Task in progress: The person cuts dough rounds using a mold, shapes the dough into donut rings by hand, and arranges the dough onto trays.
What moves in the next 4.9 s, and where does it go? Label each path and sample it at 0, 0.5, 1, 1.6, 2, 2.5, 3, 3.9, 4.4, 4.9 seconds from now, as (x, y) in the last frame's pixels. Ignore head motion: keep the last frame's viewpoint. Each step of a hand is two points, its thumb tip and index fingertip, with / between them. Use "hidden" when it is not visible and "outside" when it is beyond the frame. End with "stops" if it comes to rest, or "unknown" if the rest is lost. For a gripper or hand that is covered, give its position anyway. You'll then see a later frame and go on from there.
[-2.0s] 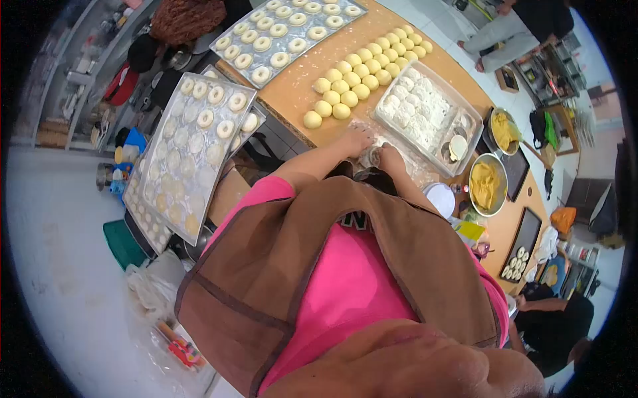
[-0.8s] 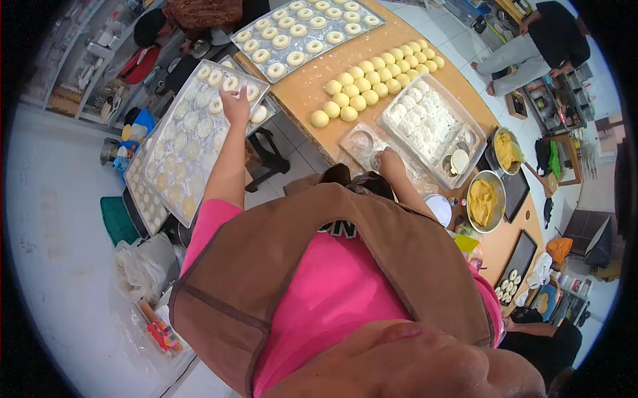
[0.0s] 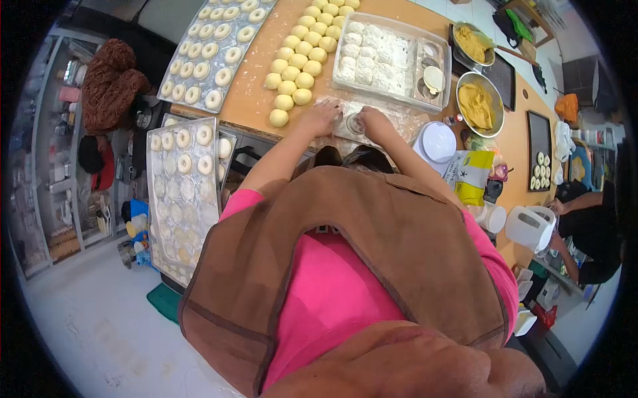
small round dough press: (356, 123) (352, 123) (353, 123) (354, 122) (352, 122) (354, 122) (352, 123) (412, 115) stops
right hand: (364, 119)/(361, 119) (362, 121)/(358, 121) (359, 122)/(358, 121) (363, 120)/(359, 120) (362, 122)/(357, 121) (360, 120)/(359, 119) (360, 121)/(358, 121) (411, 113)/(409, 110) (367, 125)/(362, 117) (362, 127)/(360, 119)

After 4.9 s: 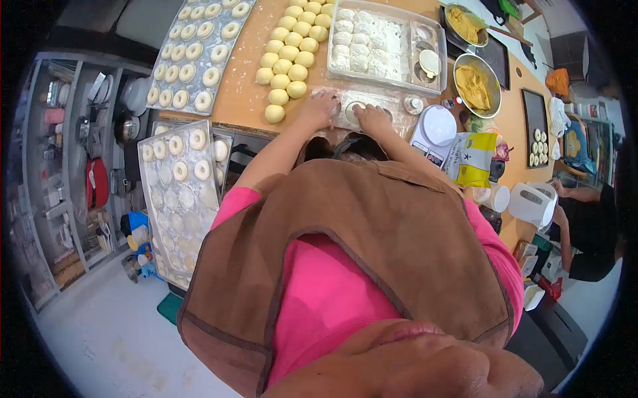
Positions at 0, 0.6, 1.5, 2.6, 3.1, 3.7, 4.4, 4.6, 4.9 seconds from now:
clear three-hole dough mold: (356, 112) (354, 99) (333, 111) (359, 114) (359, 114) (359, 114) (359, 114) (359, 114) hidden
floured dough piece: (354, 112) (354, 112) (405, 102) (400, 51) (395, 39) (400, 46) (345, 73) (280, 101) (181, 177)
left hand: (329, 122)/(339, 96) (329, 123)/(332, 88) (322, 133)/(315, 104) (393, 53)/(382, 40) (375, 18)/(381, 23) (371, 16)/(392, 23) (313, 55)/(336, 57) (239, 100)/(267, 90) (159, 186)/(172, 165)
right hand: (363, 117)/(359, 108) (419, 95)/(419, 90) (402, 104)/(410, 95) (396, 52)/(408, 43) (387, 39)/(406, 13) (391, 41)/(408, 9) (331, 64)/(330, 60) (270, 63)/(270, 68) (155, 154)/(162, 151)

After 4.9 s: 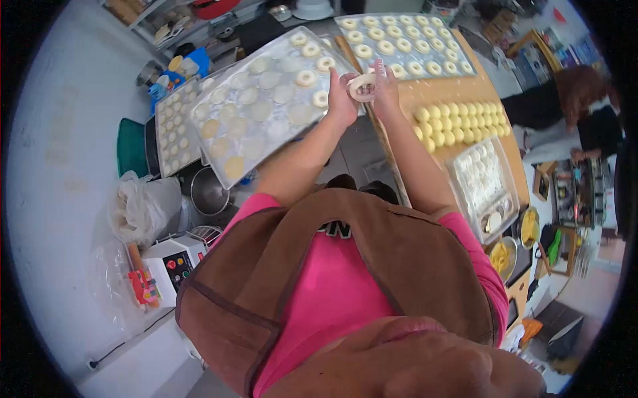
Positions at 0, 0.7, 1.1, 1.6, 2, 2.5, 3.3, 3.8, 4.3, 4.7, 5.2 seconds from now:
floured dough piece: (363, 87) (286, 76) (288, 70) (286, 59) (287, 63) (289, 56) (291, 62) stops
left hand: (335, 65)/(359, 73) (260, 56)/(278, 60) (264, 49)/(280, 55) (258, 46)/(276, 44) (261, 46)/(278, 49) (264, 41)/(284, 42) (273, 43)/(284, 50) (271, 48)/(281, 56) (276, 45)/(277, 50) (286, 69)/(288, 59) (287, 67)/(288, 59)
right hand: (380, 57)/(369, 60) (282, 48)/(281, 54) (282, 46)/(279, 51) (280, 37)/(280, 42) (280, 37)/(282, 42) (290, 32)/(290, 35) (284, 38)/(284, 45) (284, 45)/(291, 51) (294, 48)/(292, 47) (296, 61)/(292, 57) (297, 63)/(293, 55)

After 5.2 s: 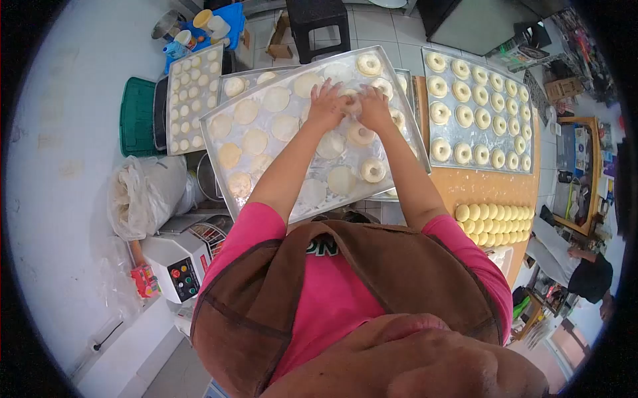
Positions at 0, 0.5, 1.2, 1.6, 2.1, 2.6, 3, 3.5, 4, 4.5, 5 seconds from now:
small round dough press: hidden hidden (442, 314) (442, 314) (442, 314) (442, 314) (442, 314) (442, 314) (443, 298) (441, 293) (448, 302)
floured dough piece: hidden hidden hidden (479, 287) (483, 289) (471, 291) (440, 294) (434, 286) stops
left hand: (345, 111)/(349, 99) (328, 138)/(322, 101) (419, 242)/(442, 226) (438, 283)/(461, 280) (439, 287)/(459, 282) (426, 288)/(451, 285) (430, 280)/(453, 280) stops
right hand: (360, 109)/(357, 95) (379, 135)/(386, 110) (443, 296)/(450, 295) (478, 290)/(485, 289) (475, 289)/(481, 287) (472, 295)/(477, 291) (443, 299)/(450, 294) (442, 318)/(446, 315) (445, 303)/(449, 299) (440, 299)/(442, 294) (447, 306)/(451, 302)

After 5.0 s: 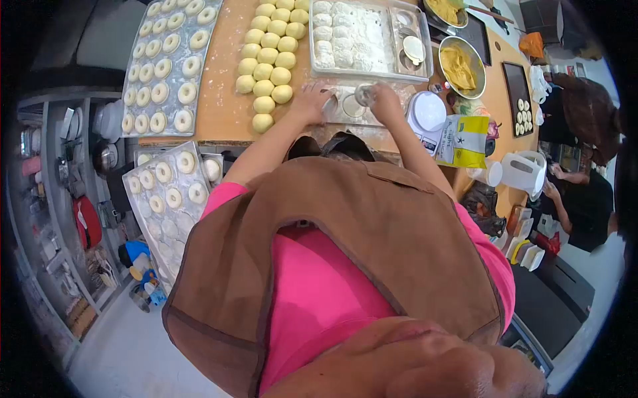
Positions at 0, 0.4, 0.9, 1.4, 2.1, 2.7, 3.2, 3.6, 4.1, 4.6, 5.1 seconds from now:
small round dough press: (365, 96) (353, 104) (352, 105) (363, 96) (352, 105) (357, 100) (352, 106) (352, 106) (369, 90) (352, 105) (396, 94)
right hand: (370, 98)/(366, 91) (363, 106)/(359, 103) (358, 106)/(354, 103) (370, 96)/(364, 90) (358, 106)/(355, 104) (364, 101)/(361, 98) (363, 105)/(359, 103) (358, 107)/(355, 105) (375, 91)/(373, 87) (362, 106)/(357, 103) (402, 95)/(399, 88)

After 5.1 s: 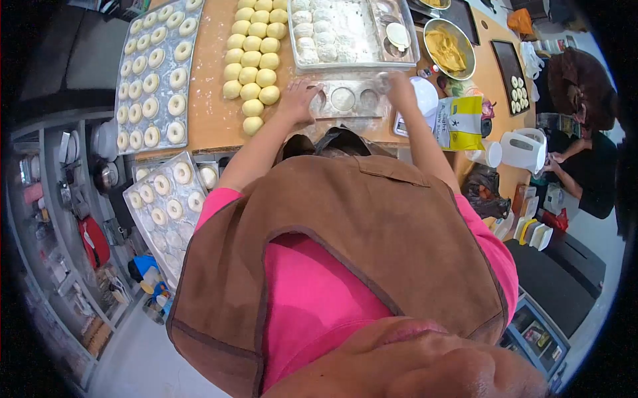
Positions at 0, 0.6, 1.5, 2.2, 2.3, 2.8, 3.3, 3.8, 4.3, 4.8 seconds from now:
clear three-hole dough mold: (343, 99) (343, 99) (343, 99) (280, 100) (283, 104) (337, 109) (355, 104) stops
floured dough piece: (343, 99) (343, 99) (343, 99) (339, 101) (341, 103) (389, 79) (372, 66) (373, 56) (374, 61) (365, 61)
left hand: (312, 118)/(321, 83) (312, 117)/(320, 82) (319, 119)/(326, 87) (276, 137)/(253, 109) (280, 141)/(258, 113) (310, 117)/(314, 101) (377, 75)/(365, 52) (373, 60)/(360, 47) (358, 49)/(366, 47) (340, 40)/(359, 48)
right hand: (390, 83)/(387, 77) (360, 97)/(356, 90) (368, 82)/(369, 70) (349, 94)/(344, 90) (349, 97)/(345, 91) (391, 81)/(397, 72) (374, 73)/(381, 62) (376, 61)/(385, 45) (375, 59)/(395, 27) (369, 64)/(368, 46)

